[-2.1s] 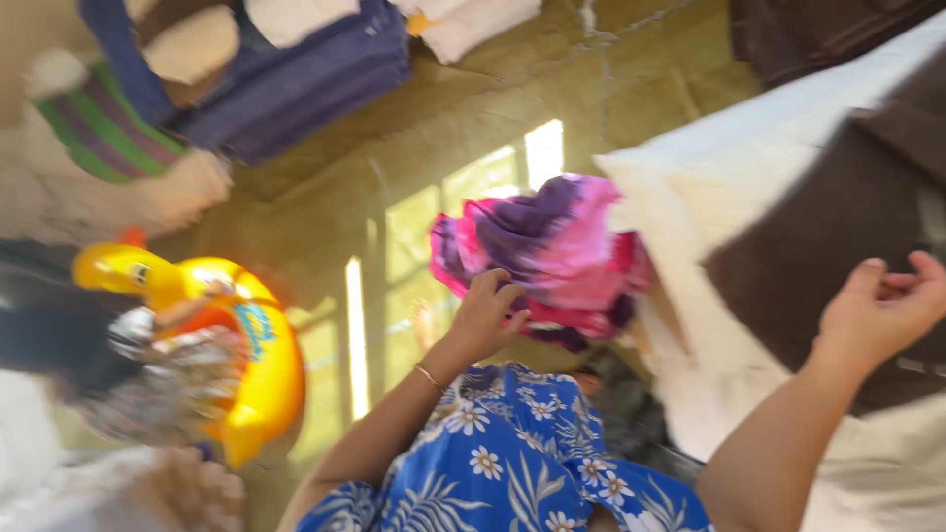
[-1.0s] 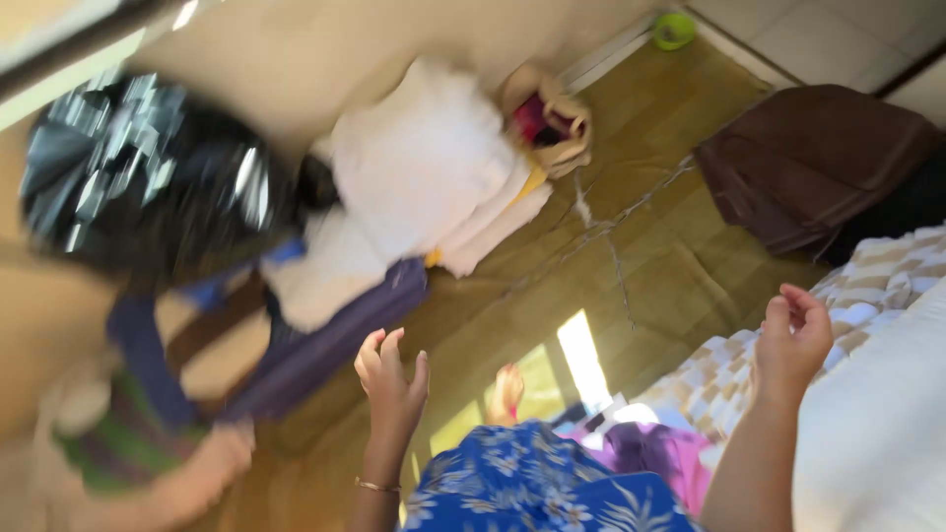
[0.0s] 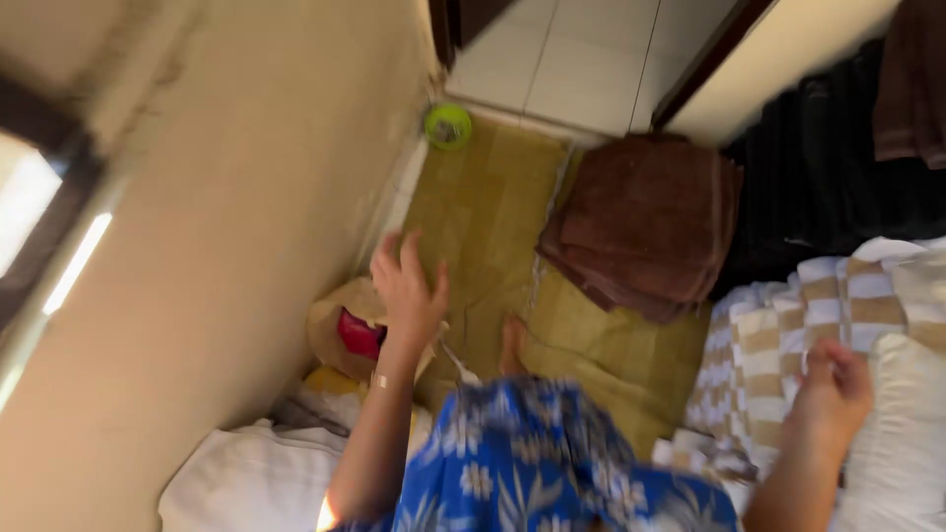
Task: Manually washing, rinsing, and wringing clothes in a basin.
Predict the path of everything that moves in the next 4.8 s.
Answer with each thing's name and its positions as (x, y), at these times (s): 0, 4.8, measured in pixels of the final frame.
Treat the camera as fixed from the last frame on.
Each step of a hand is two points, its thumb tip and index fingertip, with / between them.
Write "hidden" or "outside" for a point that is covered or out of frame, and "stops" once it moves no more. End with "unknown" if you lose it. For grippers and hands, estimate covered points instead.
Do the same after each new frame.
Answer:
right hand: (810, 353)/(819, 346) outside

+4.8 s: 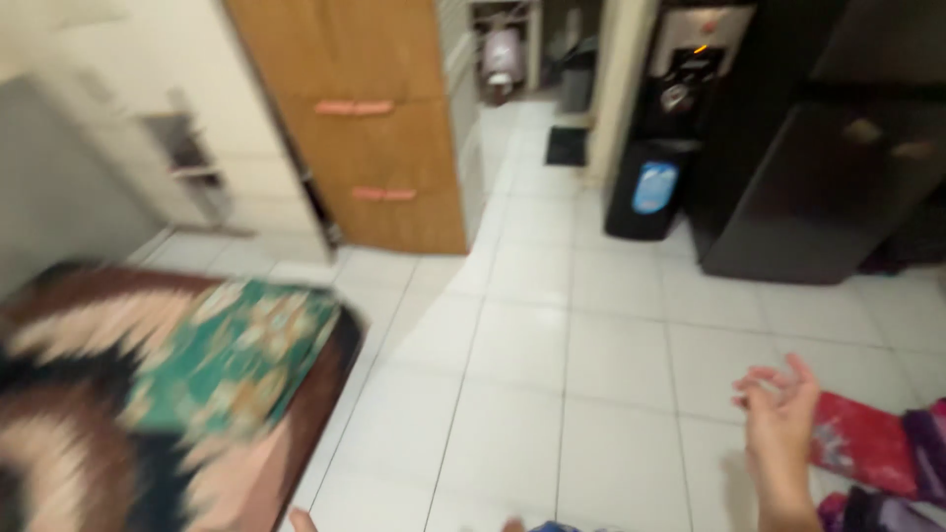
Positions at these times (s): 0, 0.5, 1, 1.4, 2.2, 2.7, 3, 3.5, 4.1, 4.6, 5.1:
right hand: (749, 385)/(794, 358) (766, 224)/(800, 219) (606, 62)/(622, 51) (598, 59)/(606, 55) (595, 15)/(602, 13) outside outside outside (707, 4)/(711, 2) (719, 20)/(717, 21) (708, 28)/(704, 28)

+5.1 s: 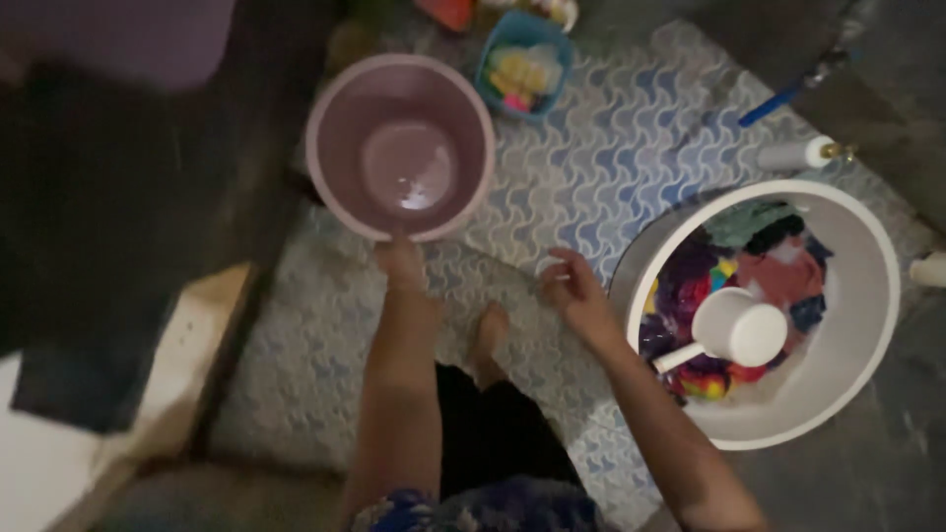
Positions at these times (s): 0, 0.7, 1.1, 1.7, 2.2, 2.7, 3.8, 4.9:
pink plastic bucket: (401, 149) (375, 326) (373, 338) (386, 329) stops
white water dipper: (739, 328) (739, 328) (739, 328) (739, 328) (740, 345) (744, 176) (707, 179) (527, 144)
left hand: (397, 224)/(399, 235) (381, 373)/(380, 368) (371, 402)/(368, 397) (549, 325)/(540, 288) (838, 152)/(904, 81) (796, 128)/(820, 65) (578, 268)/(567, 238) (483, 307)/(475, 289)
right hand: (547, 290)/(549, 259) (486, 304)/(483, 285) (504, 325)/(504, 312) (695, 360)/(699, 364) (687, 369)/(695, 374) (733, 231)/(721, 233) (698, 229)/(690, 227) (540, 206)/(540, 205)

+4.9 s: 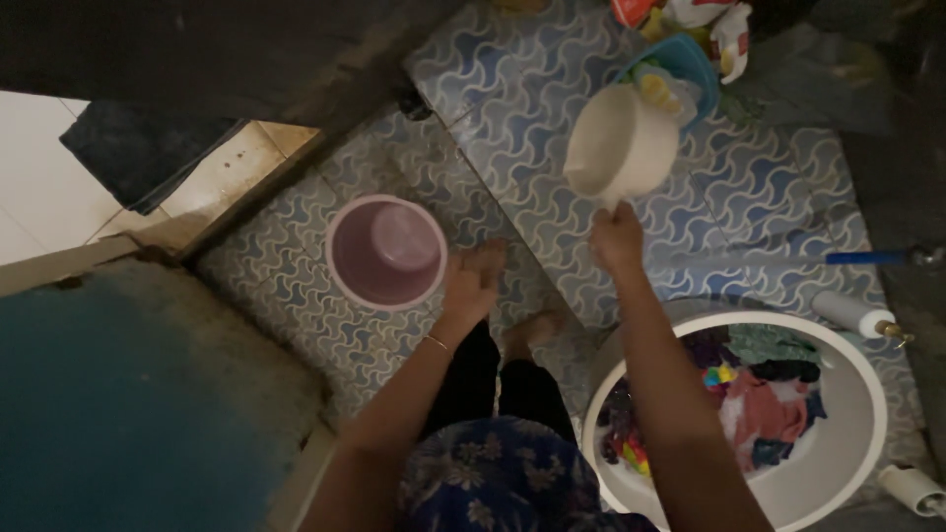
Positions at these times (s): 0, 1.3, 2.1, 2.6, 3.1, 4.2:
white water dipper: (621, 143) (776, 248) (873, 400) (758, 445) (763, 433) (744, 404)
large white laundry basin: (735, 421) (735, 421) (735, 421) (724, 413) (731, 395) (695, 295)
left hand: (491, 273)/(493, 253) (645, 290)/(651, 268) (906, 172)/(929, 155) (623, 321)/(606, 309) (662, 313)/(657, 296) (590, 284)/(605, 229)
right hand: (599, 209)/(599, 209) (718, 287)/(747, 280) (796, 403)/(837, 413) (680, 416)/(690, 422) (677, 435)/(685, 434) (661, 416)/(663, 413)

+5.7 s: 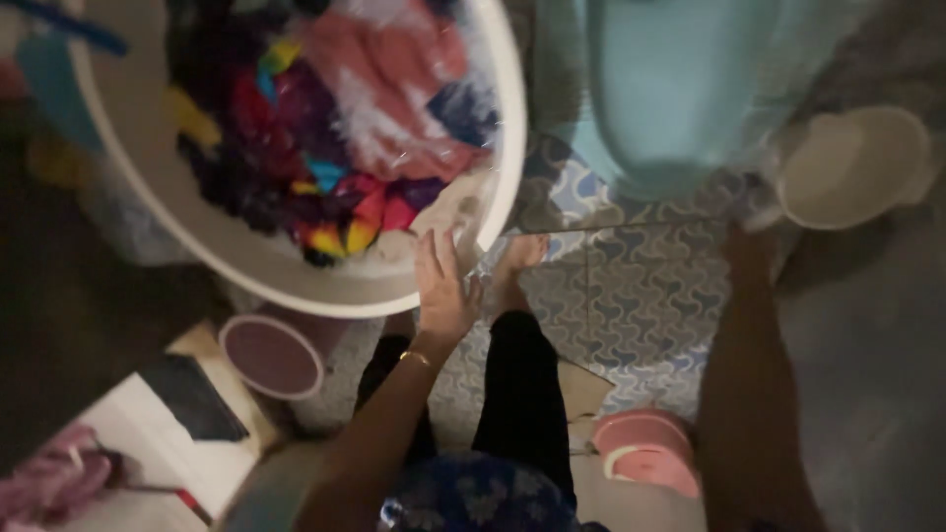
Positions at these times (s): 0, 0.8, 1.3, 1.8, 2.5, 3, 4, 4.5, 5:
white water dipper: (853, 167) (824, 160) stops
beige drawstring shorts: (443, 219) (443, 219) (485, 225) (506, 223) (473, 215) (406, 305) outside outside outside
left hand: (475, 278)/(441, 229) (286, 262)/(225, 262) (271, 264)/(219, 262) (279, 260)/(224, 259) (267, 261)/(213, 257) (298, 372)/(271, 328) outside outside outside
right hand: (737, 212)/(757, 202) (343, 151)/(341, 101) (412, 255)/(409, 229) (425, 244)/(417, 220) (386, 255)/(390, 223) (330, 416)/(316, 384) outside unknown

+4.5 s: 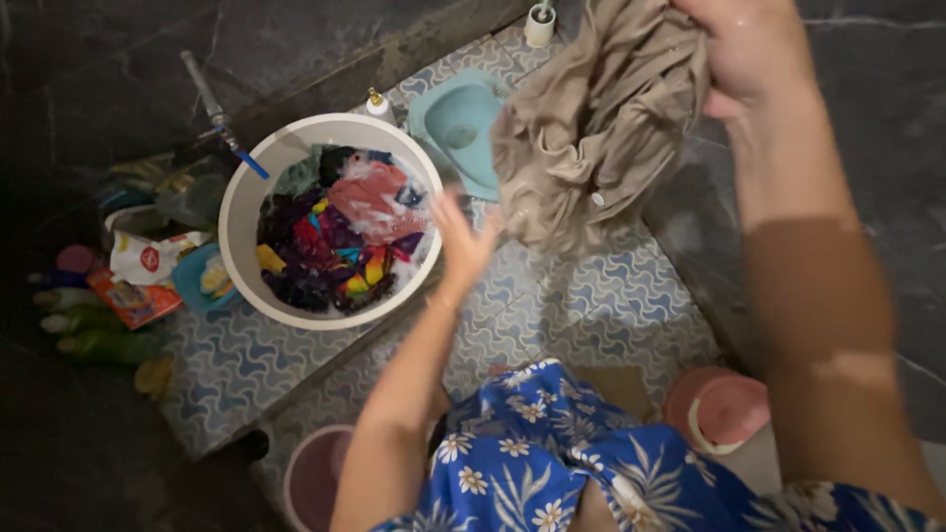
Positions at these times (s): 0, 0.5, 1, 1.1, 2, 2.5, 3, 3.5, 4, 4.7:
beige drawstring shorts: (594, 126) (763, 114) (685, 221) (659, 224) (659, 215) (780, 193) (752, 212) (728, 181) (686, 201) (628, 224)
left hand: (511, 220)/(471, 187) (560, 183)/(557, 156) (660, 184)/(654, 192) (667, 189)/(663, 195) (508, 225)/(499, 187) (561, 235)/(587, 198) (536, 216)/(527, 192) (713, 118)/(714, 94) (705, 113)/(683, 107) (718, 127)/(688, 124)
right hand: outside outside (684, 263)/(707, 235) (636, 283)/(656, 252) (713, 159)/(700, 148) outside/(938, 53) (943, 117)/(920, 108) (751, 105)/(734, 111) (763, 153)/(783, 31) (584, 180)/(596, 143)

